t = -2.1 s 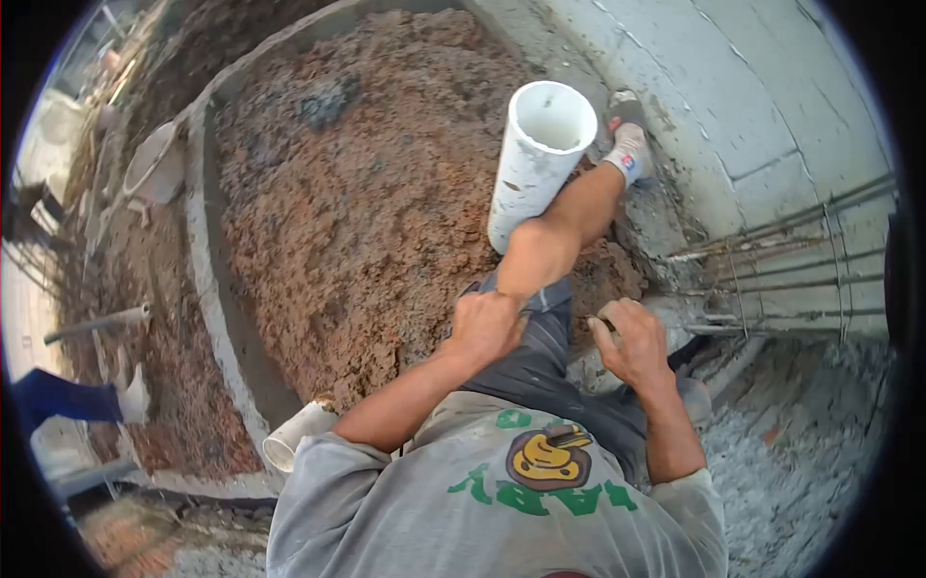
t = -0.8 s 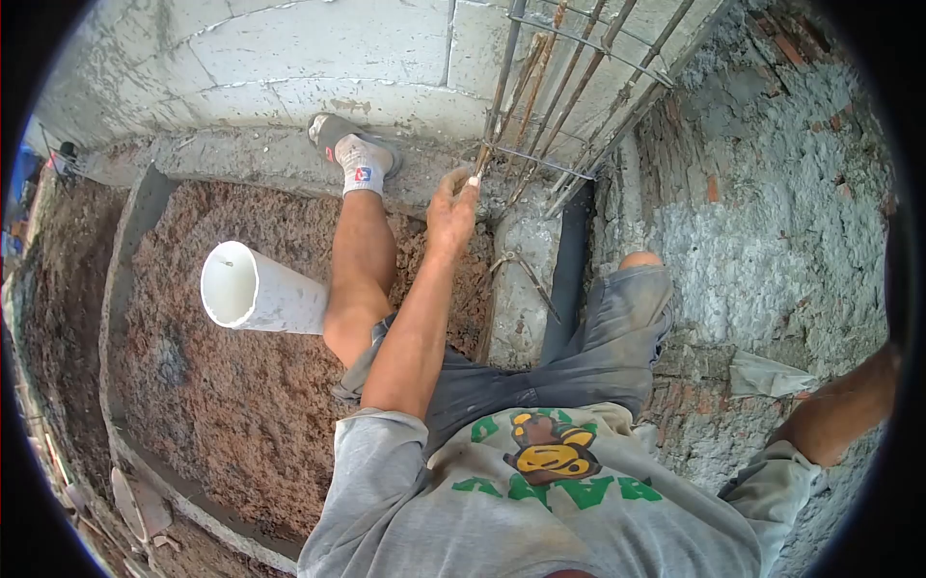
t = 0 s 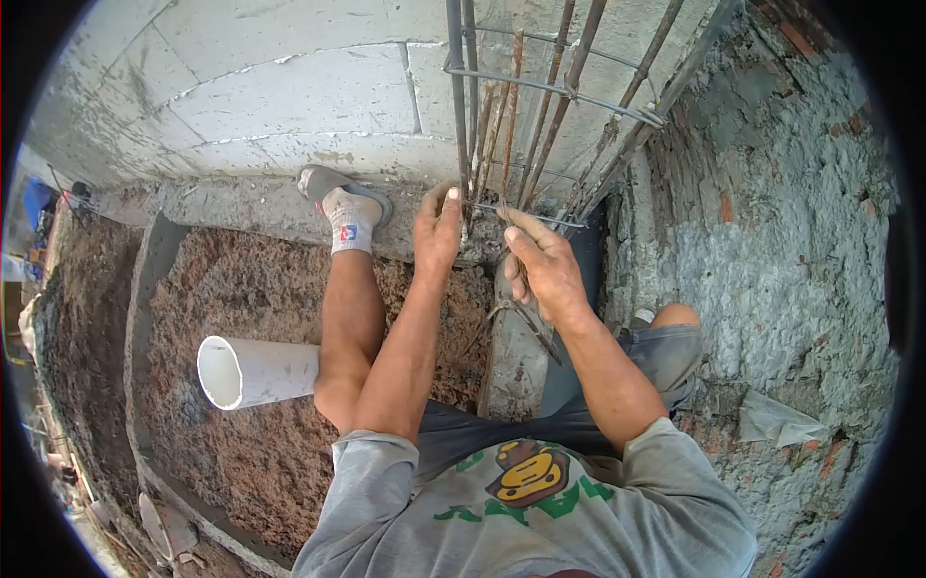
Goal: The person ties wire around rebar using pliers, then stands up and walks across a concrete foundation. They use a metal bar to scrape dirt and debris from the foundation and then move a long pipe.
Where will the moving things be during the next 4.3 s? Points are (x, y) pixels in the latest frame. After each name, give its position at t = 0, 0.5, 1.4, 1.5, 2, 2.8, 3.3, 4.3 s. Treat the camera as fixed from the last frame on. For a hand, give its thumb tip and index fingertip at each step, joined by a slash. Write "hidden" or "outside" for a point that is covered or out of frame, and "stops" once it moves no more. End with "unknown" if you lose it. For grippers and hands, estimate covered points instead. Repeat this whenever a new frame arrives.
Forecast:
thin tie wire: (538, 296) (531, 338) (505, 132) (499, 126) (487, 113) (495, 111) (487, 107) (478, 102)
left hand: (459, 192)/(453, 185) (505, 108)/(466, 99) (495, 111)/(475, 105) (494, 110)/(475, 101) (475, 113)/(488, 96) (410, 97)/(464, 89) (438, 90)/(486, 92) (438, 85)/(474, 86)
right hand: (512, 235)/(502, 222) (522, 312)/(510, 292) (526, 147)/(521, 117) (519, 136)/(506, 106) (511, 115)/(496, 98) (521, 123)/(523, 123) (506, 118)/(503, 121) (508, 113)/(516, 116)

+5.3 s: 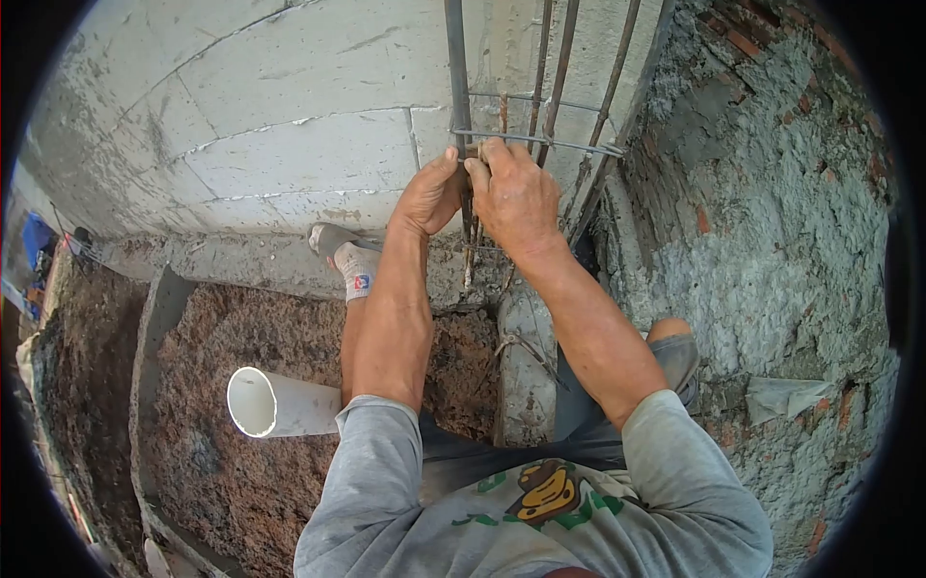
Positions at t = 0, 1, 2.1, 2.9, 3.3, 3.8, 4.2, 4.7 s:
metal pincer pliers: (527, 351) (525, 346) (556, 349) (543, 287) (522, 212) (520, 206) (517, 203) (529, 244)
thin tie wire: (466, 156) (503, 232) (509, 293) (499, 251) (490, 249) (485, 255) (485, 252) (469, 297)
right hand: (474, 166)/(491, 161) (537, 362)/(551, 347) (560, 352)/(567, 345) (558, 315)/(554, 300) (567, 259)/(559, 197) (579, 247)/(563, 175) (578, 234)/(573, 195) (524, 260)/(526, 273)

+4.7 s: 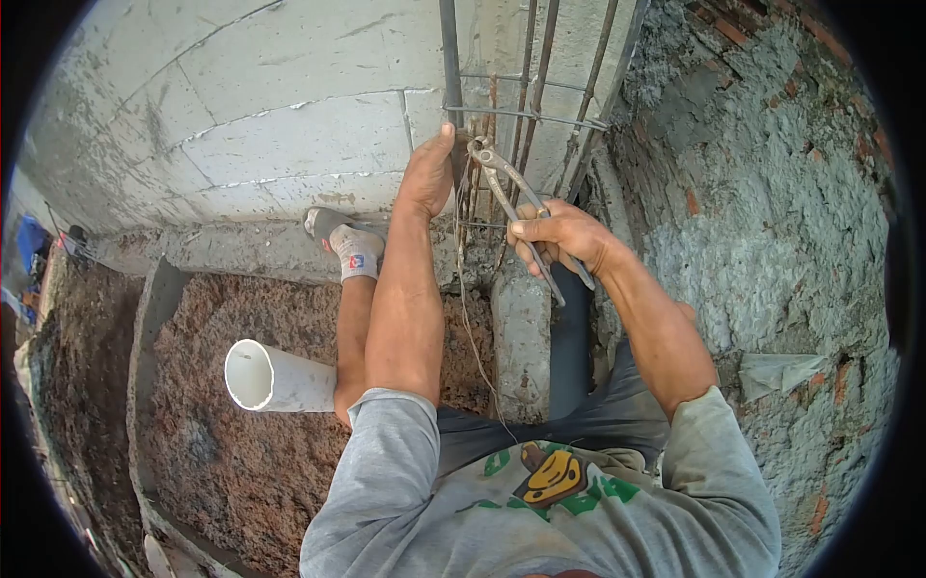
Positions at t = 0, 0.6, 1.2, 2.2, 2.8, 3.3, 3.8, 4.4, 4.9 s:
metal pincer pliers: (517, 199) (505, 216) (515, 216) (503, 215) (509, 194) (469, 204) (506, 214) (512, 200) (485, 201)
thin tie wire: (462, 267) (571, 235) (559, 288) (540, 238) (564, 280) (486, 228) (530, 245) (557, 286) (481, 232)
left hand: (447, 123)/(469, 131) (483, 140)/(533, 154) (518, 160)/(512, 177) (500, 162)/(525, 174) (521, 175)/(510, 192) (458, 215)/(444, 222) (501, 161)/(520, 179) (504, 184)/(496, 202) (453, 220)/(450, 230)
right hand: (514, 226)/(516, 239) (518, 243)/(504, 278) (548, 253)/(532, 263) (515, 262)/(506, 282) (521, 243)/(531, 254) (451, 245)/(451, 249) (518, 262)/(507, 285) (523, 250)/(532, 256) (480, 246)/(483, 259)

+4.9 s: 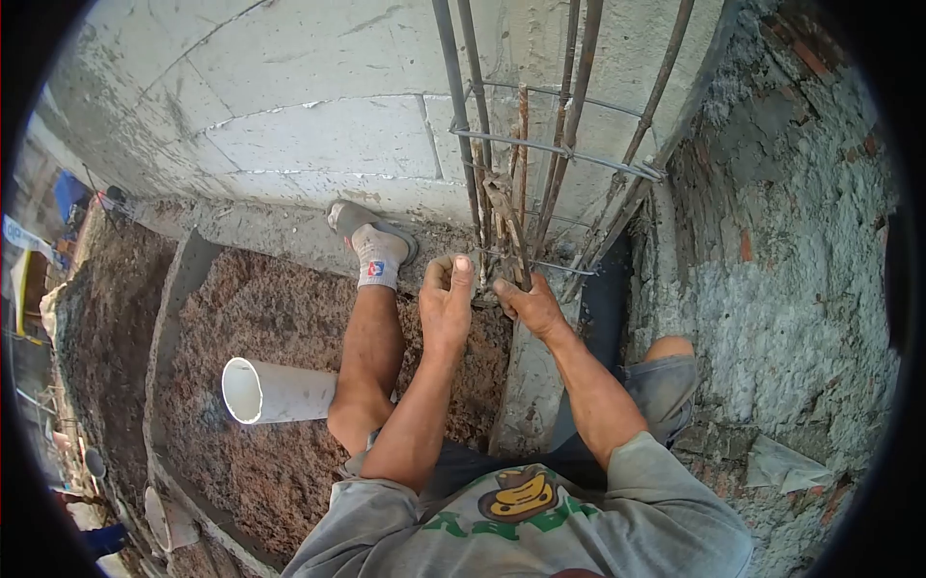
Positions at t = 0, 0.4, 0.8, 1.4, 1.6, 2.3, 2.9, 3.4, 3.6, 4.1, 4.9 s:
metal pincer pliers: (509, 231) (518, 270) (529, 247) (528, 243) (522, 239) (502, 260) (520, 285) (544, 254) (548, 272) (544, 264) (542, 262)
thin tie wire: (499, 267) (538, 315) hidden hidden hidden (500, 284) (543, 351) (572, 370) (584, 377) (571, 384) (589, 381)
left hand: (461, 261)/(463, 264) (508, 214)/(545, 227) (530, 200)/(544, 240) (521, 241)/(530, 256) (479, 255)/(485, 261) (461, 232)/(495, 240) (502, 193)/(517, 231) (532, 180)/(550, 218) (513, 209)/(556, 221) (523, 194)/(546, 225) (506, 203)/(526, 218)
right hand: (495, 285)/(498, 295) (533, 327)/(518, 354) (551, 313)/(566, 291) (536, 292)/(547, 279) (522, 289)/(534, 277) (495, 340)/(496, 345) (514, 340)/(509, 355) (567, 314)/(589, 310) (554, 323)/(569, 333) (553, 341)/(600, 293) (551, 307)/(573, 305)

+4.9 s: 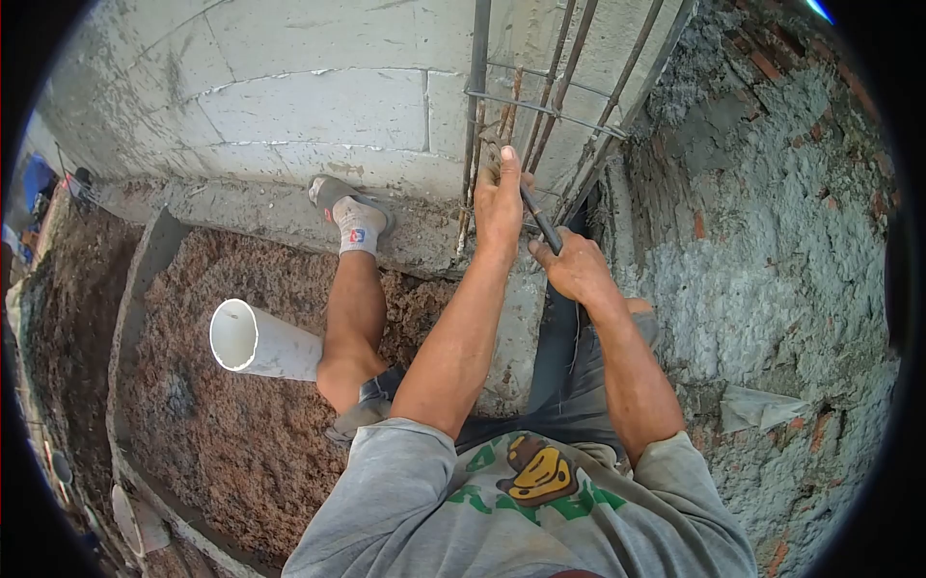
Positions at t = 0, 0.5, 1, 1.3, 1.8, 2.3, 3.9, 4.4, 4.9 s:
metal pincer pliers: (530, 207) (517, 200) (497, 212) (500, 209) (495, 205) (502, 211) hidden hidden hidden
thin tie wire: (574, 311) (491, 206) (481, 174) (481, 173) (478, 173) (509, 227) hidden hidden hidden
left hand: (505, 151)/(515, 172) (474, 165)/(472, 155) (475, 168)/(473, 158) (475, 171)/(474, 159) (475, 172)/(471, 157) (510, 172)/(482, 178) unknown
right hand: (537, 247)/(553, 249) (516, 249)/(530, 215) (483, 260)/(499, 227) (484, 257)/(490, 230) (478, 249)/(495, 219) (530, 233)/(498, 271) unknown

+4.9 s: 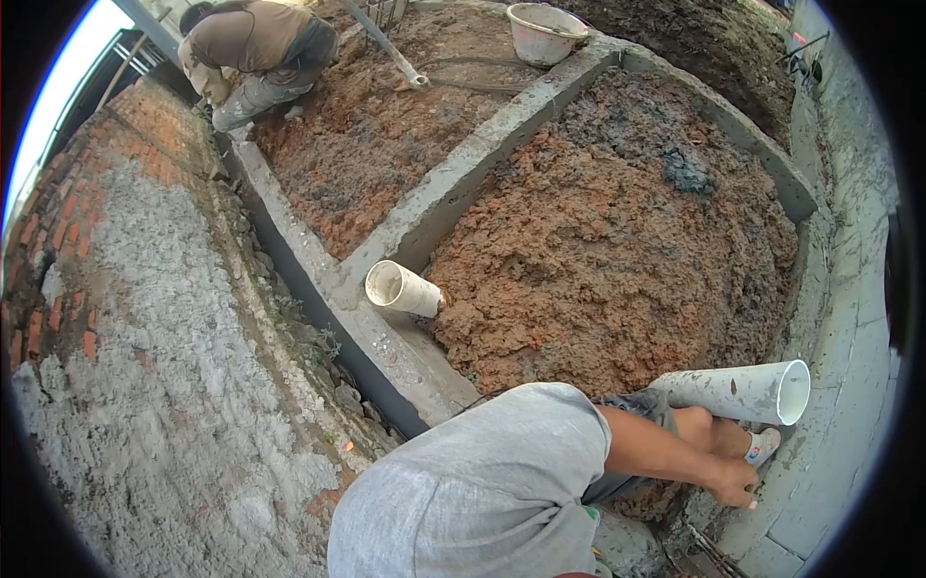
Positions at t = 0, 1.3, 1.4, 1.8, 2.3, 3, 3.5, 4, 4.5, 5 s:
metal pincer pliers: hidden outside outside outside outside outside (688, 558) outside hidden hidden
thin tie wire: hidden outside outside hidden hidden hidden (678, 555) outside (730, 573) (730, 522)
left hand: (753, 511)/(743, 500) outside outside outside outside outside (699, 565)/(698, 556) outside (765, 561)/(745, 560) (815, 449)/(794, 477)
right hand: outside outside outside outside outside outside (668, 563)/(657, 561) outside unknown

